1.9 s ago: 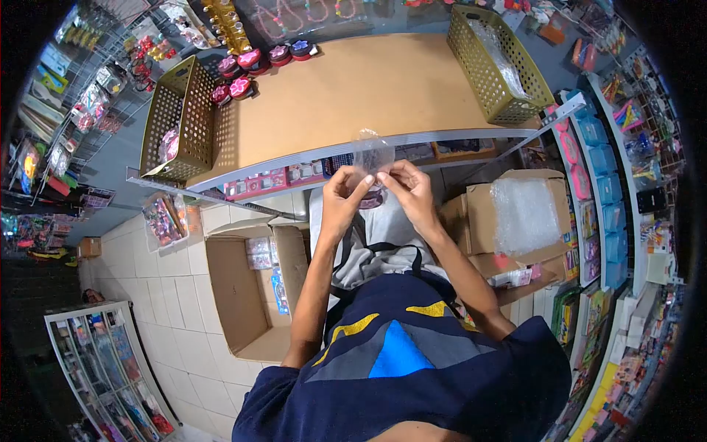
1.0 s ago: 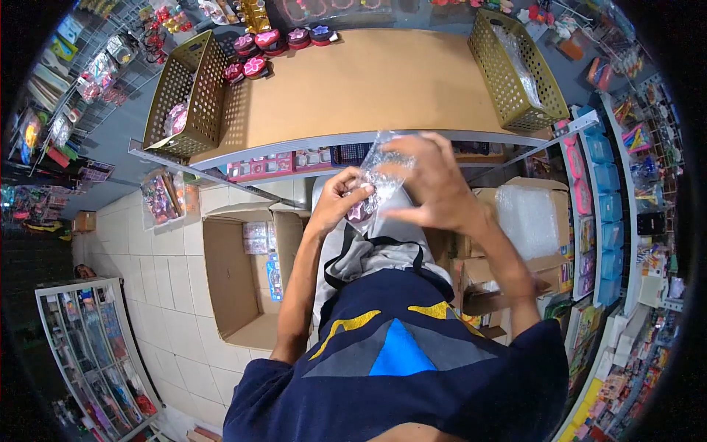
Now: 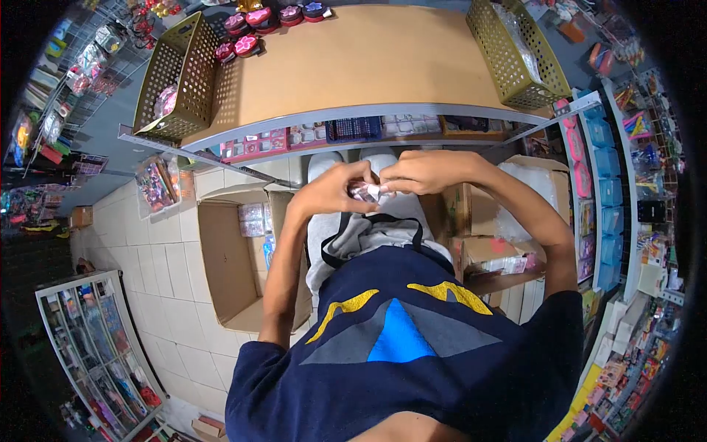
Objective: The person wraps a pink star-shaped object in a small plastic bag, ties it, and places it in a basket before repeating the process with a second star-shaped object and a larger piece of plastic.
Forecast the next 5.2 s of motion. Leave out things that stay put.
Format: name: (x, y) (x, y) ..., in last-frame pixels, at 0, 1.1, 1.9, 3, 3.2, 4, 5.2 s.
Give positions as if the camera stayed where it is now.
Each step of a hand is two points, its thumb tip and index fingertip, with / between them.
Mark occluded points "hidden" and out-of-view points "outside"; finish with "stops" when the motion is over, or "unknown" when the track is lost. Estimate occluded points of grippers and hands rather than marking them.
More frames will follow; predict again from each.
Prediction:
pink star-shaped object in small clear bag: (363, 192) (368, 166) (358, 180) (358, 197) (368, 183) (370, 190) (365, 204)
left hand: (373, 210)/(366, 190) (382, 179)/(384, 165) (374, 176)/(375, 179) (379, 192)/(378, 189) (371, 186)/(377, 182) (379, 199)/(380, 189) (382, 213)/(370, 197)
right hand: (385, 192)/(391, 190) (396, 164)/(396, 181) (414, 164)/(410, 149) (391, 189)/(383, 183) (393, 172)/(392, 168) (405, 180)/(396, 178) (413, 208)/(385, 198)

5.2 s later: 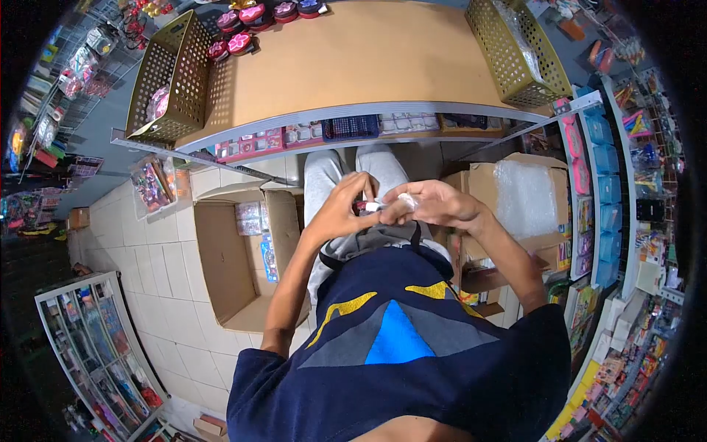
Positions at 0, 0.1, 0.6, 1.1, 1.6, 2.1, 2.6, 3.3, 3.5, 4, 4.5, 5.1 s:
pink star-shaped object in small clear bag: (363, 207) (367, 208) (369, 202) (364, 199) (365, 203) (362, 202) (372, 193) (368, 201) (369, 199) (372, 188) (386, 195) (386, 200)
left hand: (380, 215)/(368, 198) (384, 218)/(372, 201) (385, 210)/(380, 195) (385, 200)/(382, 198) (378, 193)/(379, 199) (359, 185)/(372, 176) (370, 184)/(372, 167) (366, 180)/(376, 179) (358, 176)/(372, 167) (376, 187)/(379, 164) (378, 183)/(373, 178) (374, 185)/(374, 181)
right hand: (413, 212)/(384, 201) (416, 221)/(383, 199) (411, 169)/(406, 156) (412, 180)/(400, 178) (397, 192)/(397, 180) (397, 182)/(393, 170) (394, 188)/(393, 183) (399, 169)/(397, 164) (390, 181)/(389, 176) (386, 173)/(387, 171) (388, 175)/(388, 171) (385, 187)/(384, 181)

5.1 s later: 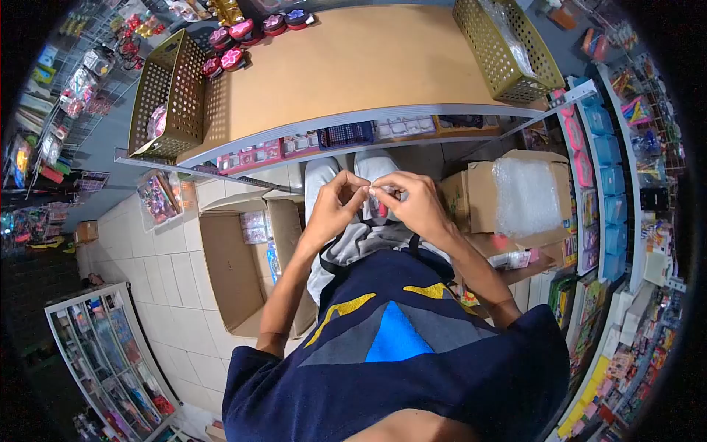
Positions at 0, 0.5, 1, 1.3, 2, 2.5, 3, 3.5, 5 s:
pink star-shaped object in small clear bag: (379, 206) (376, 181) (376, 199) (372, 202) (370, 197) (376, 203) (378, 210) (377, 204) (368, 154)
left hand: (367, 191)/(367, 188) (365, 186)/(367, 184) (367, 196)/(369, 186) (366, 202)/(365, 187) (370, 186)/(365, 177) (369, 197)/(365, 188) (362, 205)/(362, 195) (366, 203)/(365, 196) (347, 136)/(347, 130)
right hand: (376, 193)/(376, 187) (382, 199)/(373, 192) (379, 192)/(378, 178) (371, 200)/(377, 185) (376, 190)/(377, 182) (379, 196)/(377, 190) (375, 209)/(374, 196) (380, 204)/(377, 196) (359, 137)/(357, 132)

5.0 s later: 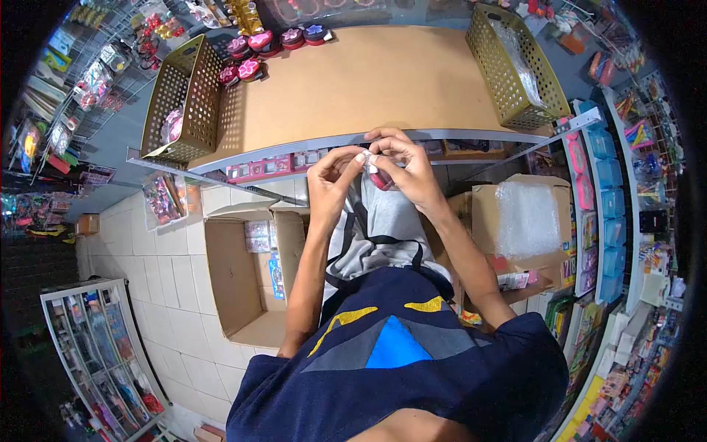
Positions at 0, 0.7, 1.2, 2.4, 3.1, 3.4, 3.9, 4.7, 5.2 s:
pink star-shaped object in small clear bag: (380, 177) (362, 170) (365, 186) (354, 181) (267, 142) (163, 94) (177, 92) hidden hidden
left hand: (360, 158)/(361, 152) (356, 158)/(354, 154) (352, 167)/(357, 169) (351, 170)/(350, 165) (250, 134)/(246, 129) (152, 80)/(148, 81) (186, 78)/(187, 67) (190, 94)/(194, 84) (209, 42)/(206, 15)
right hand: (372, 160)/(371, 154) (367, 162)/(368, 153) (365, 176)/(367, 167) (363, 174)/(365, 168) (353, 159)/(352, 137) (427, 175)/(426, 167) (432, 206)/(430, 202) (422, 215)/(421, 208) (527, 101)/(527, 99)

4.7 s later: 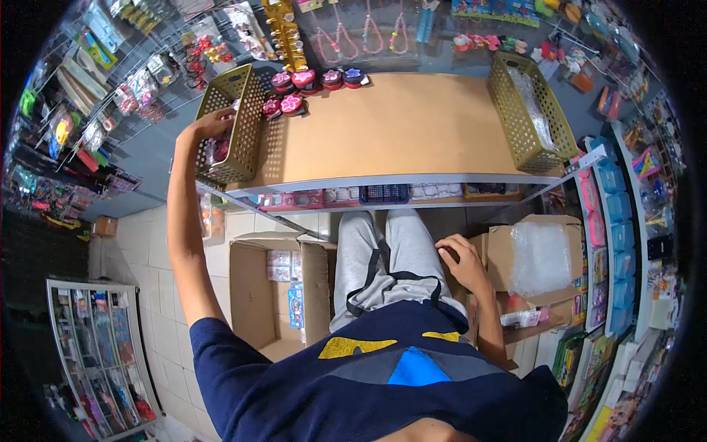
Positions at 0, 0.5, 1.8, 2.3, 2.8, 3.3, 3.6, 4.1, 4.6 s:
long clear plastic bag: hidden hidden (512, 63) (379, 122) (359, 135) (388, 167) (374, 170) (383, 153) (387, 146)
left hand: (234, 120)/(238, 110) (266, 76)/(266, 50) (446, 92)/(450, 87) (362, 104)/(375, 115) (345, 129)/(354, 132) (375, 159)/(375, 153) (366, 159)/(368, 154) (376, 172)/(369, 163) (385, 190)/(382, 192)
right hand: (443, 252)/(442, 246) (538, 146)/(538, 145) (515, 61)/(505, 68) (389, 143)/(392, 137) (366, 156)/(364, 140) (393, 143)/(399, 135) (391, 168)/(392, 159) (387, 179)/(388, 171) (399, 174)/(401, 173)

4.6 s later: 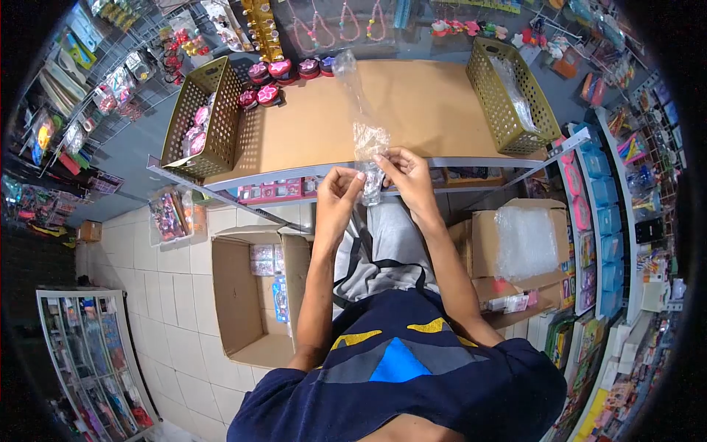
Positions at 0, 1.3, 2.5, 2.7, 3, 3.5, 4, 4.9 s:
long clear plastic bag: (363, 130) (361, 180) (378, 213) (374, 221) (372, 227) (368, 237) (374, 225) (369, 207)
left hand: (363, 175)/(359, 177) (352, 177)/(341, 162) (368, 196)/(365, 188) (378, 185)/(374, 178) (369, 186)/(365, 190) (373, 182)/(374, 178) (371, 180)/(370, 183) (362, 176)/(354, 190)
right hand: (377, 158)/(379, 157) (382, 212)/(378, 192) (386, 189)/(390, 188) (379, 204)/(387, 193) (393, 185)/(395, 180) (385, 184)/(381, 178) (390, 177)/(388, 178) (373, 187)/(377, 181)

